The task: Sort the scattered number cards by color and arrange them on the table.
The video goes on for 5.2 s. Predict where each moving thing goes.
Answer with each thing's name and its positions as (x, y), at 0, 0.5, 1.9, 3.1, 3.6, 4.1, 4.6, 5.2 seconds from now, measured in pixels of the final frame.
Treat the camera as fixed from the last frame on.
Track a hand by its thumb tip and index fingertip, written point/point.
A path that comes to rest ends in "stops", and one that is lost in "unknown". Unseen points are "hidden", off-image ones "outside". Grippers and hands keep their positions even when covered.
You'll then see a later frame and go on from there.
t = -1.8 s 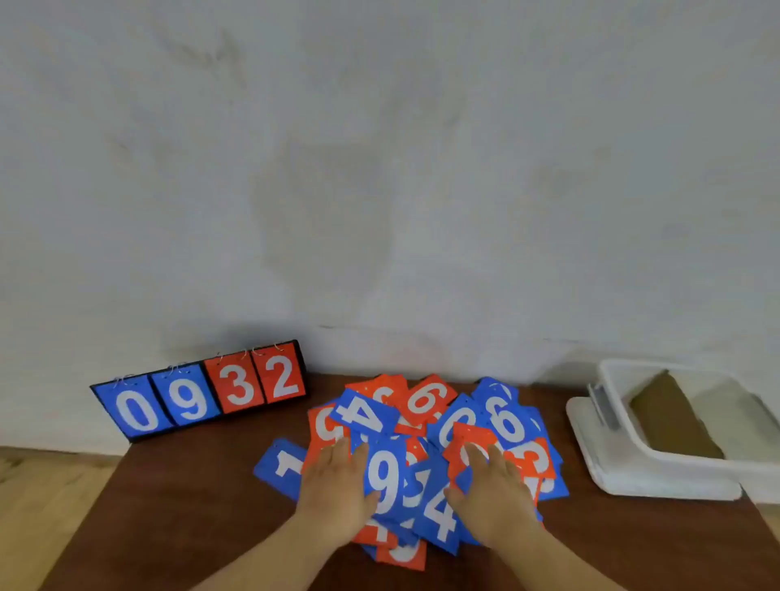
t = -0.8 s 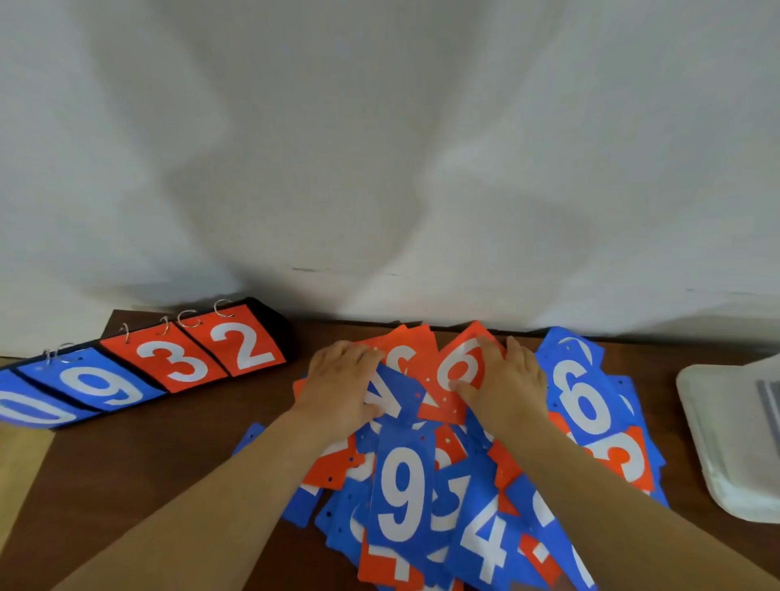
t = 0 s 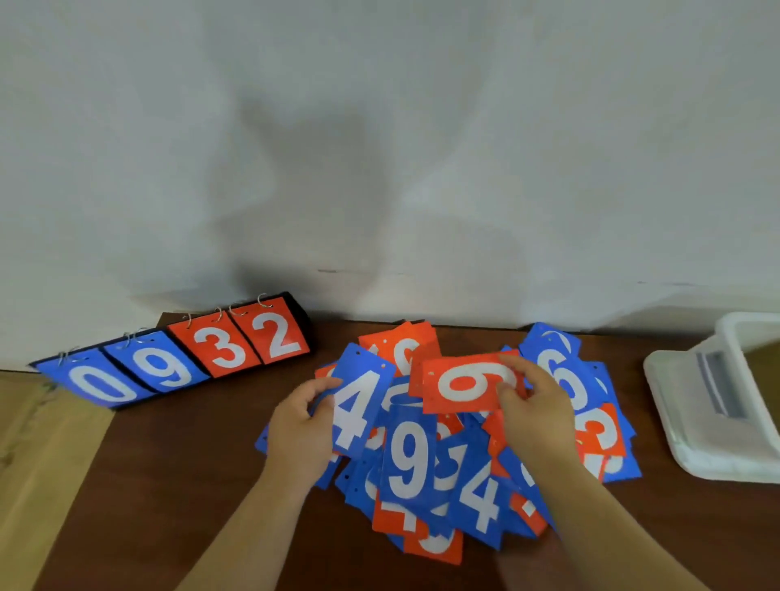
blue 4 card: (355, 401) outside outside outside outside outside (374, 588) (374, 588)
red 9 card: (470, 383) (537, 573) outside stops
blue 1 card: (266, 444) (266, 444) (266, 444) (266, 444) (266, 444) (266, 444) (304, 451) (245, 470)
red 5 card: (338, 410) (338, 410) (338, 410) (338, 410) (338, 410) (338, 410) (338, 410) (296, 415)
left hand: (326, 394)/(337, 380) outside outside outside/(229, 587) outside/(339, 576) (361, 590)/(364, 548) (297, 460)/(301, 403) (234, 483)/(224, 451)
right hand: (507, 376)/(504, 356) outside/(576, 587) outside outside/(277, 584) outside/(385, 571) (392, 588)/(398, 561) (351, 461)/(363, 436) (296, 443)/(295, 404)

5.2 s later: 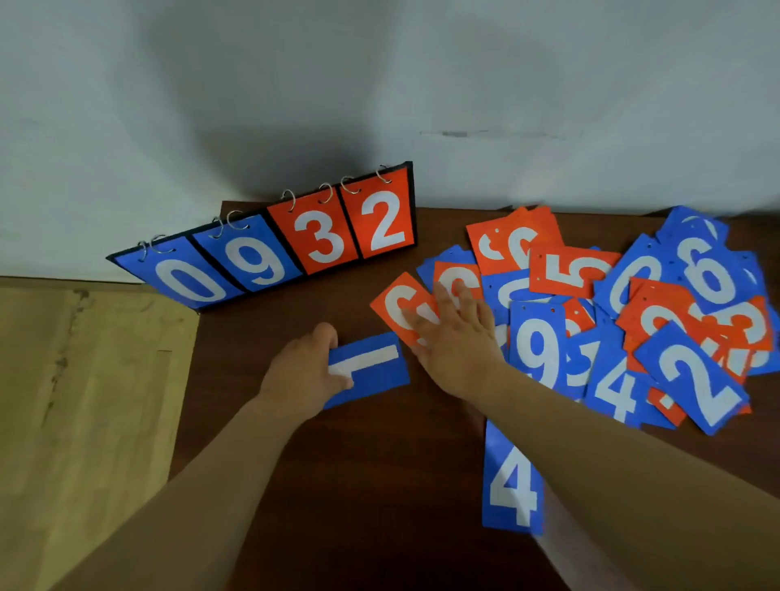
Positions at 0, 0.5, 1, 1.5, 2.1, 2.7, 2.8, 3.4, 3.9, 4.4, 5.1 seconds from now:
blue 1 card: (362, 368) (227, 440) (329, 465) (484, 473) (311, 439) (295, 443) (297, 443) (289, 442) stops
red 5 card: (408, 312) (358, 395) (331, 417) (368, 415) (184, 498) (196, 496) (200, 496) (369, 498) (578, 538) (565, 569) (574, 585)
left hand: (352, 381)/(337, 350) (220, 469)/(206, 443) (296, 474)/(312, 445) (371, 448)/(350, 382) (164, 527)/(163, 484) (168, 511)/(158, 483) (173, 511)/(160, 485) (352, 519)/(352, 493) (522, 544)/(520, 484) (528, 571)/(518, 508) (502, 403)/(470, 354)
right hand: (413, 341)/(405, 301) (359, 442)/(332, 404) (339, 454)/(321, 428) (514, 495)/(506, 472) (297, 487)/(306, 435) (274, 499)/(284, 438) (274, 500)/(283, 437) (379, 527)/(377, 499) (622, 577)/(615, 537) outside/(592, 556) (607, 435)/(625, 395)

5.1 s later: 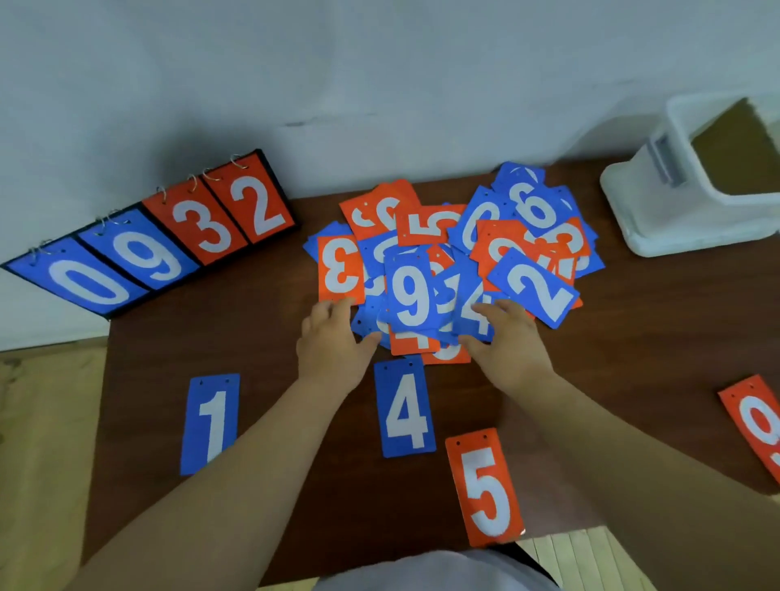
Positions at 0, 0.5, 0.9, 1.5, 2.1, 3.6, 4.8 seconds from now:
red 3 card: (340, 269) (338, 262) (310, 277) (410, 409) (609, 431) (348, 506) (336, 489)
blue 9 card: (411, 291) (407, 283) (423, 274) (455, 368) (658, 411) (466, 445) (742, 376)
left hand: (378, 330)/(348, 297) (362, 289)/(325, 254) (304, 292)/(292, 270) (394, 374)/(409, 359) (597, 429)/(604, 409) (341, 501)/(340, 476) (740, 394)/(749, 373)
right hand: (463, 336)/(476, 305) (397, 312)/(417, 276) (429, 275)/(435, 252) (465, 370)/(469, 343) (679, 419)/(695, 400) (481, 447)/(480, 430) outside

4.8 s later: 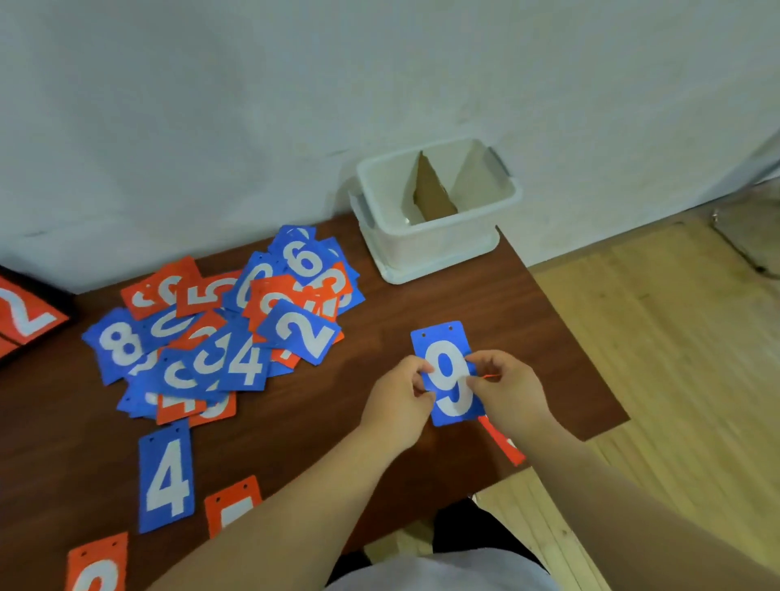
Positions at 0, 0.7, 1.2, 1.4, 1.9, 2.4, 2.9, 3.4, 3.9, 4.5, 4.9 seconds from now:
blue 9 card: (447, 373) (458, 348) (464, 344) stops
blue 5 card: (210, 355) (210, 355) (210, 355) (210, 355) (220, 351) (161, 355) (173, 419) (234, 423) stops
blue 2 card: (299, 331) (299, 331) (299, 331) (299, 331) (296, 330) (304, 316) (293, 368) (316, 388) (291, 392) (277, 398) (248, 444)
blue 2 card: hidden hidden hidden hidden hidden hidden (285, 383) (303, 397) (276, 399) (160, 456) (87, 540)
left hand: (432, 390)/(433, 370) (448, 358)/(437, 337) (267, 369)/(244, 351) (213, 374)/(184, 360) (218, 358)/(203, 333) (122, 364)/(119, 351) (146, 451)/(140, 436) (210, 451)/(204, 438) (217, 434)/(210, 418) (133, 492)/(102, 467) (62, 590)/(22, 575)
right hand: (472, 377)/(467, 362) (476, 343)/(475, 324) (352, 336)/(352, 316) (320, 337)/(324, 314) (303, 340)/(309, 317) (310, 312)/(310, 301) (303, 359)/(301, 349) (324, 379)/(322, 370) (298, 385)/(298, 372) (288, 397)/(289, 381) (259, 439)/(255, 424)

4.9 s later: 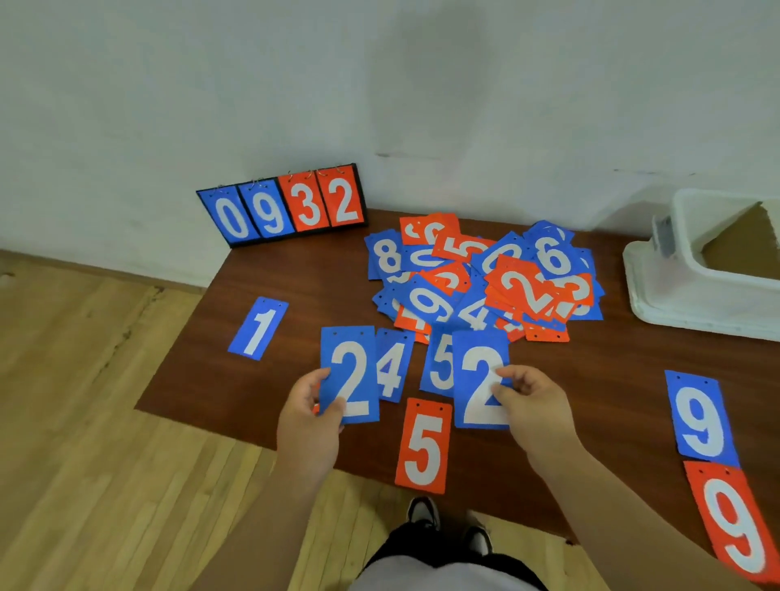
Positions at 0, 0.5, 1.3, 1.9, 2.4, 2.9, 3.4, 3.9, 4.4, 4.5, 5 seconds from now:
blue 1 card: (258, 328) (258, 328) (252, 324) (237, 315) stops
blue 2 card: (481, 379) (365, 379) (297, 335) (289, 324) stops
blue 2 card: (350, 374) (268, 375) (285, 348) stops
blue 9 card: (428, 303) (428, 303) (428, 303) (428, 303) (428, 303) (428, 303) (409, 295) (418, 276) stops
left hand: (341, 395)/(328, 369) (253, 395)/(248, 375) (254, 348)/(263, 325) (244, 348)/(250, 320) (287, 331)/(291, 306) (408, 305)/(391, 278) (383, 301)/(380, 275) (389, 307)/(380, 280) (382, 292)/(374, 276) (378, 294)/(372, 281) (372, 300)/(370, 291)
right hand: (497, 379)/(498, 366) (374, 377)/(374, 366) (295, 340)/(308, 326) (269, 345)/(291, 319) (342, 329)/(360, 318) (457, 323)/(473, 310) (417, 310)/(430, 282) (419, 293)/(438, 267) (420, 292)/(440, 272) stops

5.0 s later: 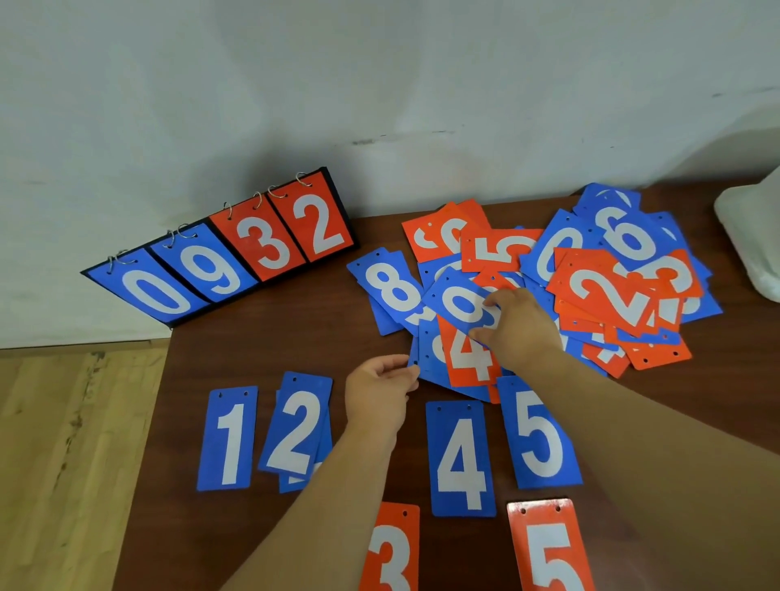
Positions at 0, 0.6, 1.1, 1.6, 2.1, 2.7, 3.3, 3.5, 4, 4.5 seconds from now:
blue 9 card: (464, 305) (421, 320) (324, 479) (331, 477) (521, 480) outside outside outside stops
blue 1 card: (420, 362) (305, 408) (206, 474) (230, 439) stops
red 4 card: (470, 353) (470, 353) (470, 353) (470, 353) (470, 353) (470, 353) (470, 353) (470, 353) (471, 341) (463, 329)
blue 4 card: (554, 348) (554, 348) (554, 348) (554, 348) (554, 348) (554, 348) (554, 348) (554, 348) (554, 348) (546, 335)
left hand: (412, 365)/(405, 353) (243, 373)/(244, 358) (144, 446)/(156, 414) (246, 455)/(243, 417) (498, 500)/(507, 464) outside outside (742, 423)/(709, 387) (483, 358)/(449, 333) (489, 346)/(457, 306)
right hand: (472, 328)/(489, 300) (444, 334)/(452, 318) (337, 483)/(343, 467) (350, 494)/(353, 473) (558, 517)/(559, 502) outside outside outside (559, 370)/(581, 351) (534, 346)/(576, 317)

